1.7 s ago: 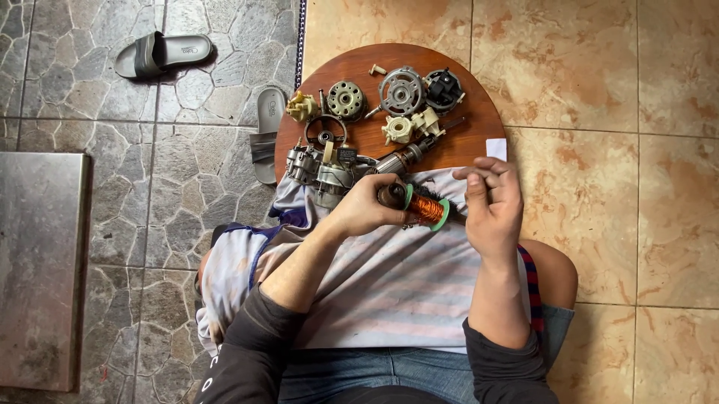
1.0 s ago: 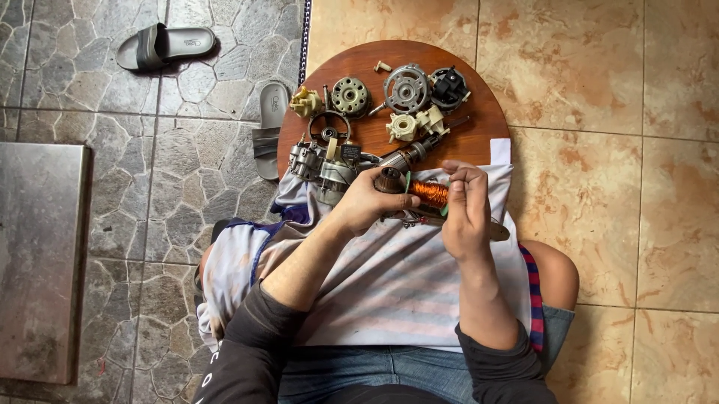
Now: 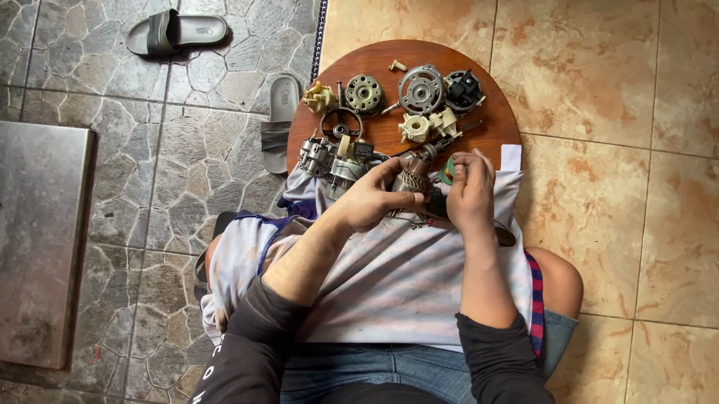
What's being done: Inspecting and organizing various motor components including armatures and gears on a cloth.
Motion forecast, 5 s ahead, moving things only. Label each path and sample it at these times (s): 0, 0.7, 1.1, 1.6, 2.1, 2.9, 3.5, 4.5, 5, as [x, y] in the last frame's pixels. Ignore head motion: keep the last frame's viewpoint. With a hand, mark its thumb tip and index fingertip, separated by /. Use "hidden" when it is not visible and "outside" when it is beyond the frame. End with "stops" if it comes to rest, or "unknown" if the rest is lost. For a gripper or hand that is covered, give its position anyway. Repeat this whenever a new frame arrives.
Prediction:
green spool of copper wire: [453, 169] [473, 166] stops
left hand: [425, 199]/[422, 170] [416, 188]/[421, 176] [427, 183]/[423, 179] [416, 178]/[422, 181] [413, 180]/[422, 183] [421, 184]/[417, 169] [420, 180]/[415, 171] [407, 186]/[421, 177] [412, 181]/[416, 172]
right hand: [462, 166]/[456, 166] [432, 187]/[439, 176] [429, 191]/[445, 179] [430, 192]/[443, 177] [425, 194]/[429, 192] [432, 189]/[430, 191] [430, 192]/[435, 189] [423, 195]/[426, 195] [434, 194]/[438, 199]

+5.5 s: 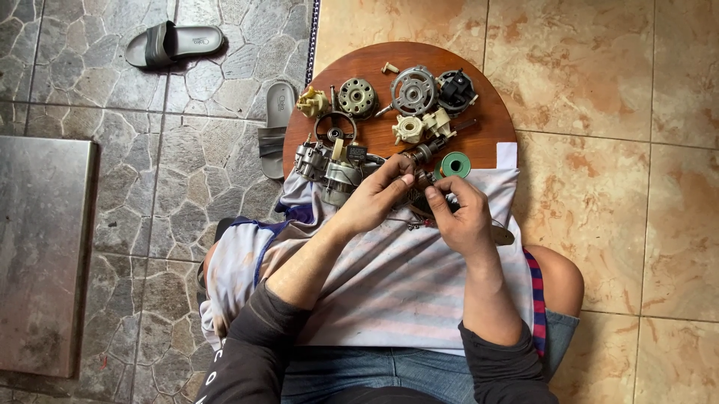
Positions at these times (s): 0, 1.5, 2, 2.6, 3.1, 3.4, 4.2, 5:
small metal motor armature: [413, 184] [408, 200] [409, 212] [402, 219] [410, 214] stops
left hand: [410, 178]/[412, 181] [413, 198]/[410, 198] [413, 204]/[412, 207] [411, 214]/[407, 216] [416, 202]/[413, 206] [418, 203]/[413, 205] [421, 207]/[420, 206] [421, 207]/[414, 201]
right hand: [429, 187]/[432, 193] [423, 193]/[422, 200] [420, 199]/[420, 202] [413, 202]/[415, 202] [424, 199]/[424, 202] [418, 200]/[417, 205] [422, 203]/[417, 207] [425, 205]/[428, 208]

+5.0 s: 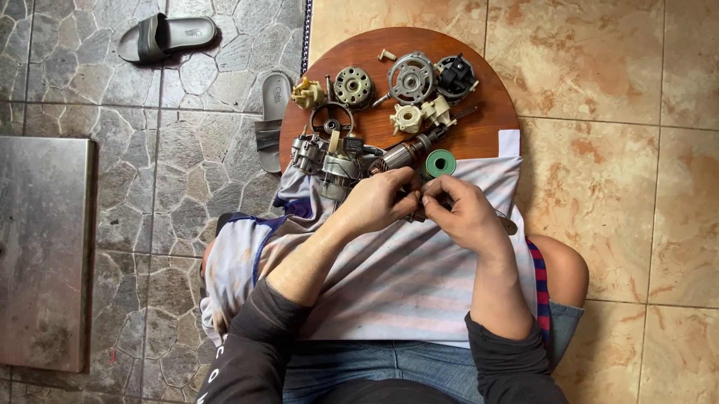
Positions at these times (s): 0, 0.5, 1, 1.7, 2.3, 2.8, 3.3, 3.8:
left hand: [420, 199]/[412, 193] [421, 200]/[410, 192] [422, 198]/[410, 191] [418, 192]/[412, 188] [416, 183]/[411, 182] [414, 184]/[411, 188] [415, 192]/[414, 191] [413, 185]/[412, 185]
right hand: [423, 197]/[427, 199] [428, 198]/[434, 188] [428, 200]/[437, 195] [426, 200]/[432, 200] [429, 206]/[443, 195] [415, 218]/[433, 197] [432, 202]/[435, 191] [415, 219]/[419, 199]

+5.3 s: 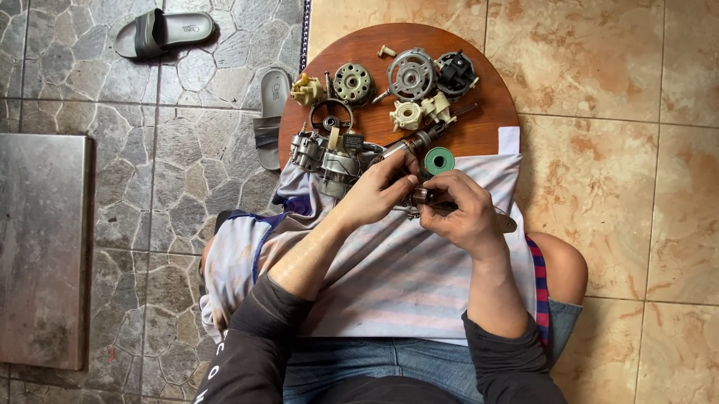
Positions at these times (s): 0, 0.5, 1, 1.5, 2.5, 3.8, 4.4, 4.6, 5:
small metal motor armature: [417, 196] [409, 189] [413, 192] [415, 214] [402, 182] [394, 178] [402, 195] [407, 203] [401, 181]
left hand: [416, 178]/[417, 174] [412, 191]/[415, 184] [416, 191]/[417, 189] [420, 207]/[421, 214] [393, 184]/[396, 173] [411, 197]/[402, 167] [408, 209]/[412, 183] [410, 220]/[415, 193] [424, 198]/[412, 166]
right hand: [418, 202]/[427, 184] [412, 200]/[423, 185] [414, 208]/[415, 178] [433, 218]/[423, 170] [419, 185]/[414, 189] [418, 187]/[416, 183] [416, 187]/[416, 186] [422, 189]/[446, 183] [419, 178]/[417, 174]

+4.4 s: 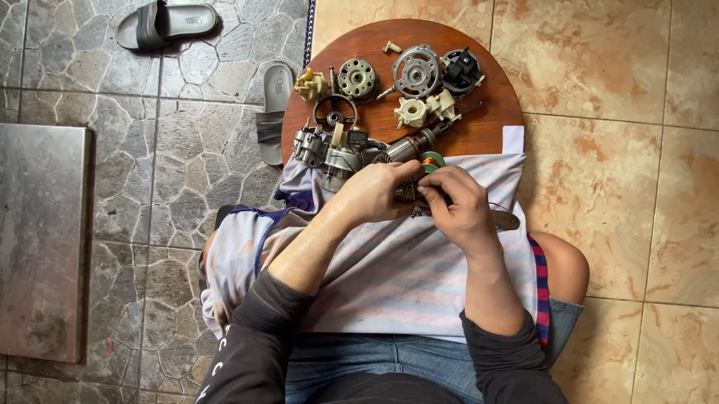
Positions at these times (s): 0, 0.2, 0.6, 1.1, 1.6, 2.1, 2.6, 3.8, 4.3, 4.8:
small metal motor armature: [406, 192] [411, 200] [406, 178] [397, 169] [404, 181] [411, 199] [419, 202] [395, 164] [408, 195] [407, 182]
left hand: [411, 206]/[416, 180] [413, 217]/[419, 190] [429, 195]/[417, 163] [415, 188]/[406, 157] [421, 200]/[415, 169] [409, 216]/[413, 184] [429, 224]/[430, 191] [421, 175]/[405, 148] [409, 213]/[419, 184] [419, 202]/[413, 167]
right hand: [421, 184]/[420, 183] [426, 186]/[451, 181] [423, 176]/[421, 171] [424, 184]/[420, 182] [420, 184]/[418, 184] [424, 182]/[427, 188] [434, 178]/[432, 189] [426, 177]/[423, 176] [421, 182]/[421, 182] [422, 181]/[420, 185]

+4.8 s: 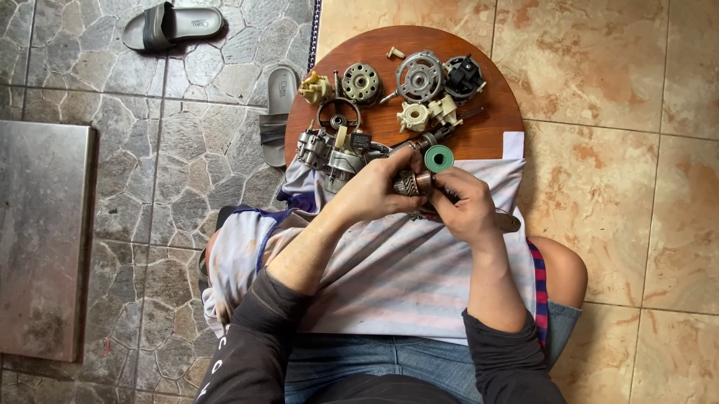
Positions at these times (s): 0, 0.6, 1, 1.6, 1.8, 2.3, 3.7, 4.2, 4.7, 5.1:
small metal motor armature: [410, 184] [409, 202] [417, 210] [409, 180] [407, 191] [415, 184] [410, 185] [409, 204] [407, 178] [411, 197]
left hand: [422, 204]/[417, 170] [404, 215]/[415, 183] [409, 223]/[421, 192] [404, 200]/[401, 166] [400, 206]/[402, 175] [420, 206]/[411, 170] [416, 208]/[413, 171] [406, 223]/[412, 195] [420, 199]/[405, 170] [414, 215]/[414, 188]
right hand: [425, 183]/[424, 187] [421, 190]/[422, 190] [423, 197]/[426, 203] [422, 194]/[424, 195] [420, 197]/[418, 195] [428, 182]/[424, 186] [426, 186]/[424, 190] [421, 187]/[420, 190] [424, 191]/[424, 191] [427, 182]/[425, 185]

